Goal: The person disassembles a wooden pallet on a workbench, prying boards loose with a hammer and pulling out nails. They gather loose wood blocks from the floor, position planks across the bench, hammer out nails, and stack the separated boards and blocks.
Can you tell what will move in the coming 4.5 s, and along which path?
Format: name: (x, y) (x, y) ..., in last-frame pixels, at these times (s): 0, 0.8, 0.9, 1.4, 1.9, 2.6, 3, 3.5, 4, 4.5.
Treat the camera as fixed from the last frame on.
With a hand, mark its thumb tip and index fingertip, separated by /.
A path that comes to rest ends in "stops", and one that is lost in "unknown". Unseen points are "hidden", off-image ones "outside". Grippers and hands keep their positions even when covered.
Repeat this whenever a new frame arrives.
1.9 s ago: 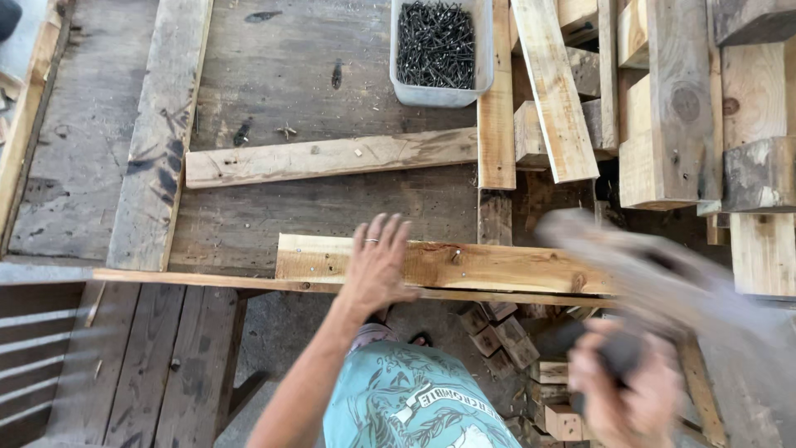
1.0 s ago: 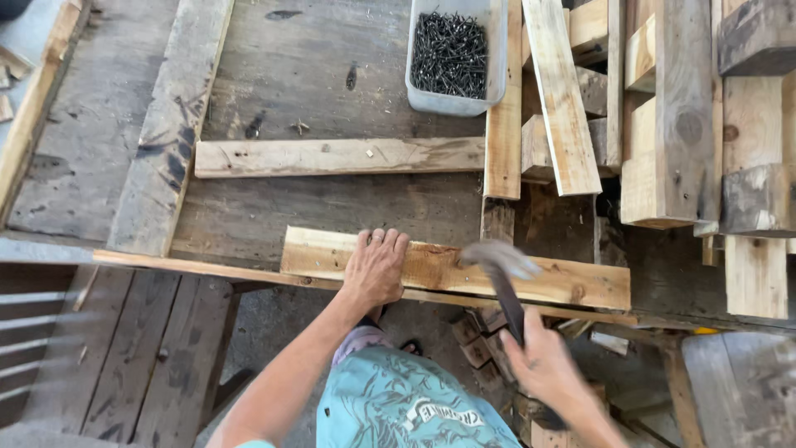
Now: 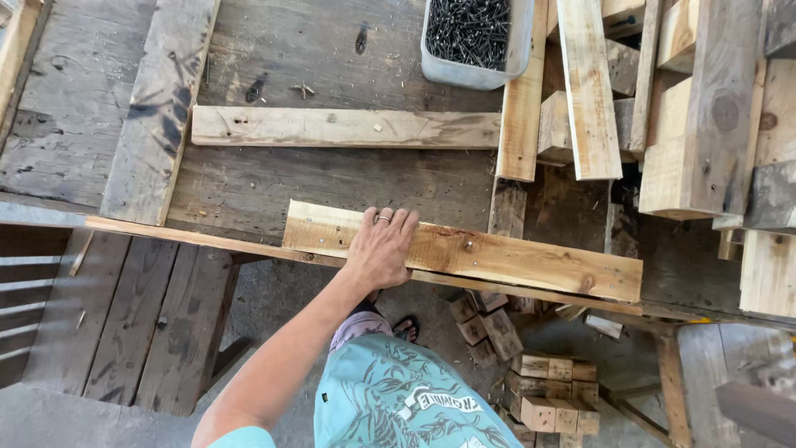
claw hammer: (759, 408) (750, 432) (707, 398) (450, 330) (615, 361) (634, 384) (662, 364) (699, 336) (504, 310) (508, 317)
left hand: (402, 263)/(412, 214) (391, 267)/(412, 224) (389, 267)/(410, 225) (385, 262)/(407, 224) (392, 259)/(409, 227) stops
right hand: (757, 414)/(753, 394) (707, 399)/(711, 398) (624, 378)/(641, 374) (484, 346)/(485, 332) (637, 379)/(650, 353) (533, 342)/(546, 339) (634, 367)/(644, 349) (580, 342)/(589, 331) (492, 341)/(499, 328) (489, 340)/(499, 341)

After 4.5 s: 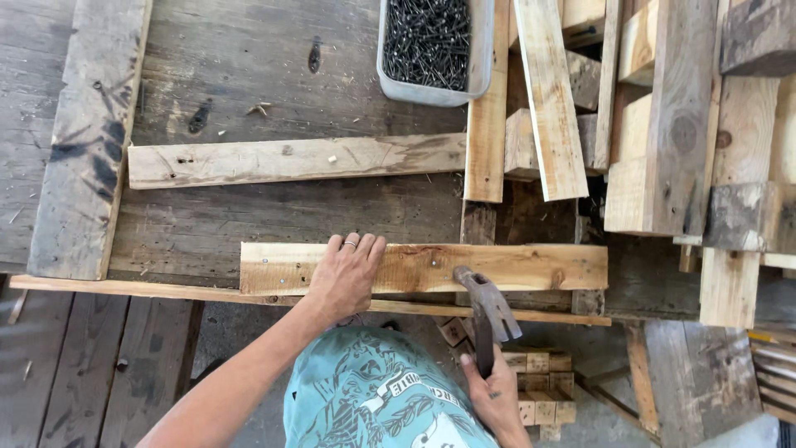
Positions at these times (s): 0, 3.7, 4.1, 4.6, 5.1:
claw hammer: (484, 326) (412, 152) stops
yellowish knotted plank with nailed blocks: (425, 268) (663, 102) stops
left hand: (364, 283)/(378, 240) (363, 256)/(377, 234) (385, 341)/(413, 337) (407, 398)/(416, 380) (487, 418)/(478, 404)
right hand: (466, 357)/(475, 357) (493, 286)/(498, 285) outside outside (552, 430)/(551, 427)

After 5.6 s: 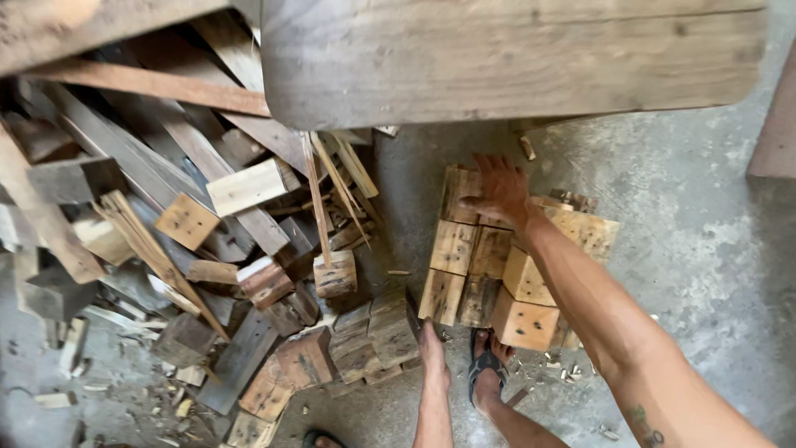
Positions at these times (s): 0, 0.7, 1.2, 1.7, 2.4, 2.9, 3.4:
brown wood block: (461, 195) (453, 226) outside outside outside outside outside
pale wood block with nail holes: (453, 246) (441, 301) outside outside outside outside outside
pale wood block with dark marks: (440, 296) (429, 371) outside outside outside outside outside
left hand: (419, 285)/(427, 285) (406, 370)/(408, 353) outside outside outside outside outside
right hand: (428, 201)/(447, 117) (412, 276)/(438, 181) outside/(434, 424) outside outside outside outside

